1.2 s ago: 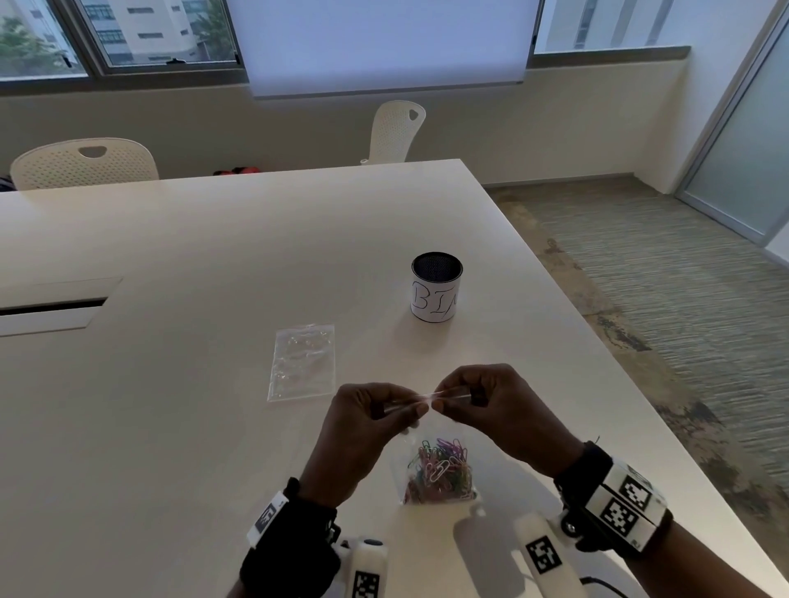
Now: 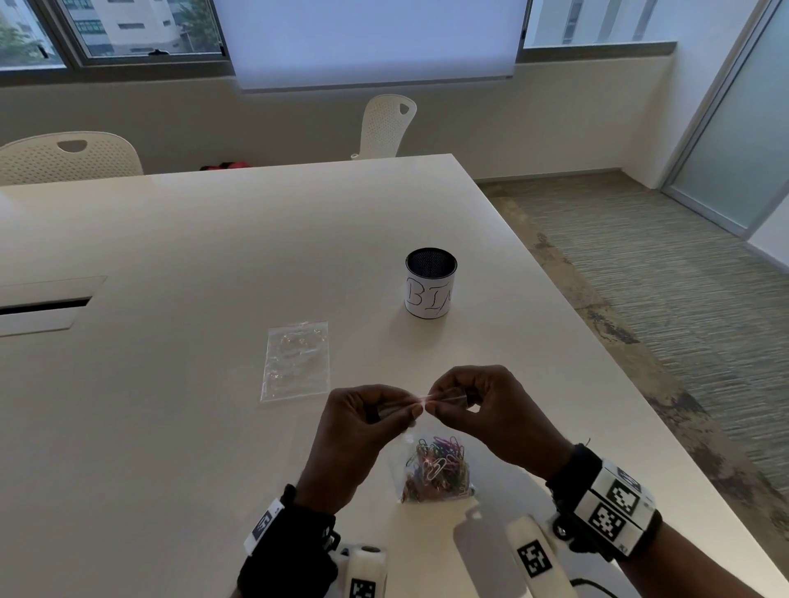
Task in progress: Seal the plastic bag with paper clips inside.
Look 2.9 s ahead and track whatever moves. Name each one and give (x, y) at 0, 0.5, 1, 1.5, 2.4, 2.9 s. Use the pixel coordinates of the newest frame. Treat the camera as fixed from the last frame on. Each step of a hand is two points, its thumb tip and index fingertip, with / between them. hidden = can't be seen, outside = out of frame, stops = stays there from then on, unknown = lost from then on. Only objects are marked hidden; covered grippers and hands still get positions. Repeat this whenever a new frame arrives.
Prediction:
clear plastic bag of colored paper clips: (433, 454) (432, 453) (433, 457) (431, 452) (427, 446) (421, 436)
left hand: (416, 412)/(416, 401) (414, 415)/(412, 404) (417, 421)/(415, 408) (412, 418)/(407, 420) (405, 416)/(406, 406) (409, 408)/(412, 407)
right hand: (431, 410)/(434, 407) (432, 407)/(435, 406) (431, 414)/(436, 413) (447, 404)/(458, 411) (455, 397)/(464, 408) (441, 412)/(435, 392)

